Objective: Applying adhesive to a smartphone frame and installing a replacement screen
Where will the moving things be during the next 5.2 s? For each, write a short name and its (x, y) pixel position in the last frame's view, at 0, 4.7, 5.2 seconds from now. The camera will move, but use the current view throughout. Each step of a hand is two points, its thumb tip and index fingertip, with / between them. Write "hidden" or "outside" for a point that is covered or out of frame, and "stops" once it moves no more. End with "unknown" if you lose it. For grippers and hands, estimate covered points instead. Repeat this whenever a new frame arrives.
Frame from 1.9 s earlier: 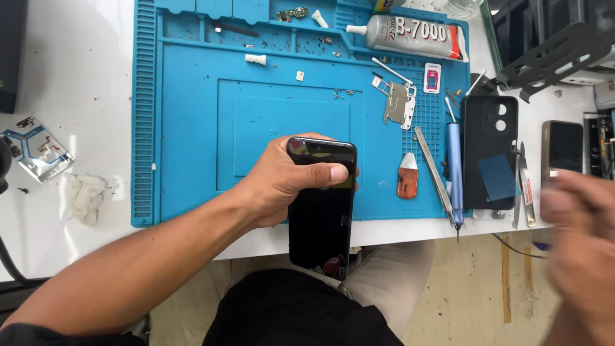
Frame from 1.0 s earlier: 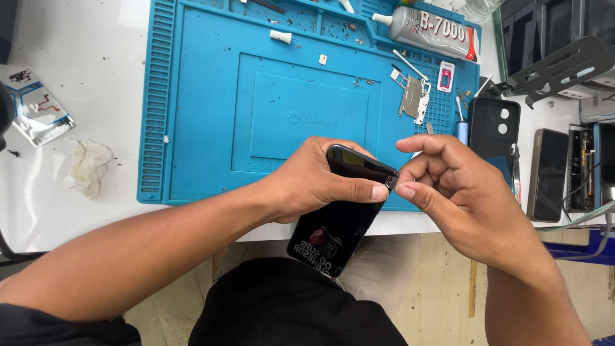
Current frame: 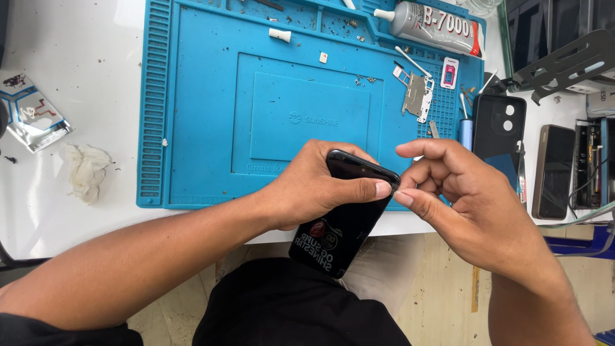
black smartphone: (344, 214) (332, 221) (331, 240)
left hand: (388, 186)/(380, 184) (365, 177)/(370, 168) (367, 231)/(376, 215)

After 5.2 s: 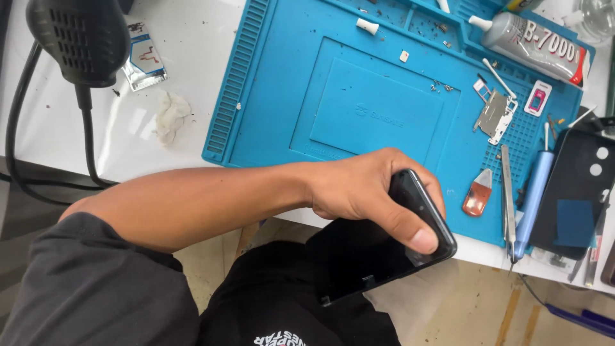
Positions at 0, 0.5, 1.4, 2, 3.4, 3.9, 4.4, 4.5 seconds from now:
black smartphone: (382, 240) (384, 245) (406, 228) (394, 224) (390, 204) (411, 203) (429, 211) (429, 213)
small yellow and silver glue tube: (520, 4) hidden hidden hidden outside outside outside outside
left hand: (426, 240)/(435, 228) (425, 256)/(433, 246) (443, 213)/(432, 210) (431, 180)/(422, 181) (437, 154)/(418, 156) (449, 174)/(445, 169) (462, 216)/(463, 205) (463, 218)/(466, 208)

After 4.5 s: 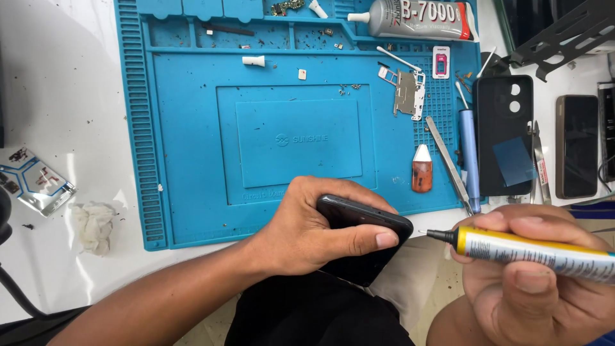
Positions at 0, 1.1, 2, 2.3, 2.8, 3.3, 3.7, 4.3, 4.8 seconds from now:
black smartphone: (363, 238) (362, 238) (363, 238) (364, 238) (363, 239) (364, 239) (364, 239) (359, 243) (351, 243)
small yellow and silver glue tube: (534, 253) (510, 260) (512, 262) (516, 265) (522, 268) (528, 267) (532, 268) (521, 259) (476, 215)
left hand: (392, 236)/(395, 219) (391, 242)/(399, 228) (392, 244)/(399, 230) (393, 243)/(400, 230) (394, 243)/(400, 229) (395, 241)/(399, 227) (394, 239)/(398, 224) (391, 227)/(392, 213) (373, 190)/(367, 187)
right hand: (529, 260)/(524, 225) (489, 239)/(492, 238) (488, 242)/(491, 239) (491, 241)/(491, 240) (494, 245)/(497, 240) (500, 240)/(492, 239) (499, 240)/(492, 237) (485, 233)/(484, 228) (454, 202)/(454, 189)

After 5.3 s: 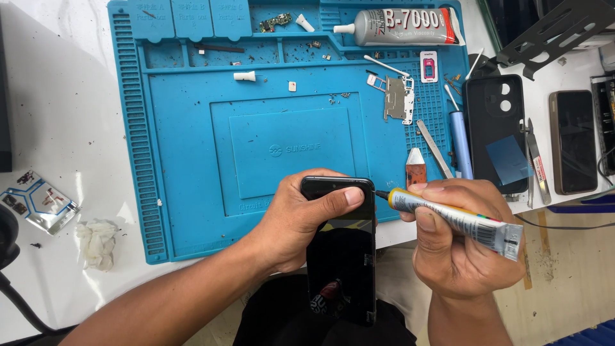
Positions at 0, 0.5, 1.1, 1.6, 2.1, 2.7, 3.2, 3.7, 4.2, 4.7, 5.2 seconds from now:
black smartphone: (341, 248) (339, 248) (338, 250) (337, 251) (337, 251) (337, 250) (336, 244) (334, 244) (334, 242) (334, 240) (335, 235)
small yellow and silver glue tube: (454, 218) (449, 218) (467, 223) (453, 219) (444, 226) (444, 227) (480, 98) (437, 47) (427, 53) (422, 56) (422, 56)
left hand: (358, 194)/(355, 190) (357, 191)/(353, 188) (356, 189)/(345, 193) (356, 191)/(344, 194) (356, 192)/(346, 194) (354, 188)/(344, 192) (350, 181)/(344, 186) (349, 182)/(341, 186) (347, 183)/(338, 186) (345, 181)/(334, 183) (346, 181)/(337, 181)
right hand: (429, 205)/(432, 193) (426, 205)/(426, 197) (440, 216)/(441, 198) (428, 211)/(431, 197) (419, 212)/(425, 202) (424, 216)/(427, 204) (461, 100)/(485, 90) (426, 45)/(442, 47) (424, 60)/(443, 60) (512, 68)/(517, 71) (540, 133)/(543, 133)

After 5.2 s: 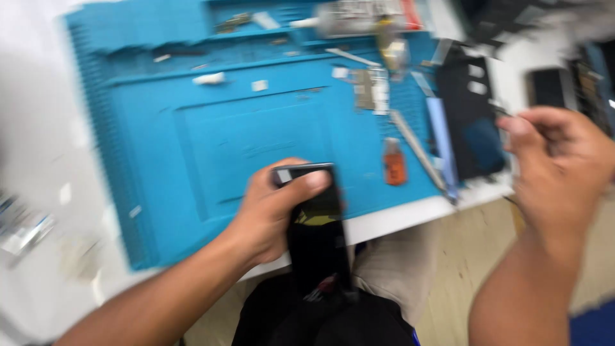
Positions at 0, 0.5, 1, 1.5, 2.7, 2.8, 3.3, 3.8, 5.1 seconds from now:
crumpled white tissue: (80, 258) (80, 258) (88, 219) (444, 38) outside outside outside (378, 169) (382, 167)
left hand: (321, 180)/(313, 180) (274, 172)/(263, 185) (277, 176)/(265, 189) (314, 173)/(308, 177) (312, 165)/(307, 170) (313, 166)/(307, 169) (315, 171)/(313, 173) (318, 170)/(315, 174) (327, 179)/(323, 184)
right hand: (512, 114)/(514, 115) (158, 240)/(106, 263) (132, 211)/(130, 213) (458, 46)/(454, 15) outside outside outside (391, 175)/(374, 166) (393, 170)/(387, 150)

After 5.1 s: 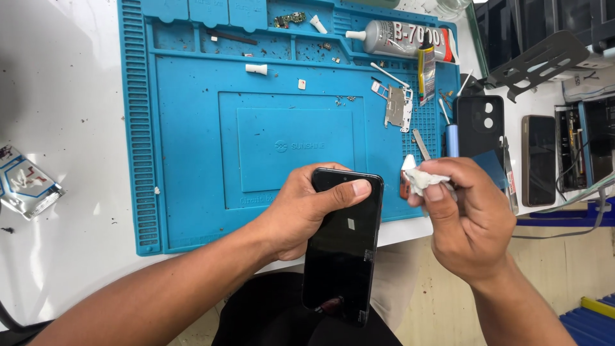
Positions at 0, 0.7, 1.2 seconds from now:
crumpled white tissue: (425, 181) (395, 211) (396, 204)
left hand: (365, 184)/(356, 189) (371, 197)/(362, 197) (378, 213)/(367, 209)
right hand: (433, 185)/(427, 166) (394, 215)/(393, 198) (396, 204)/(393, 191)

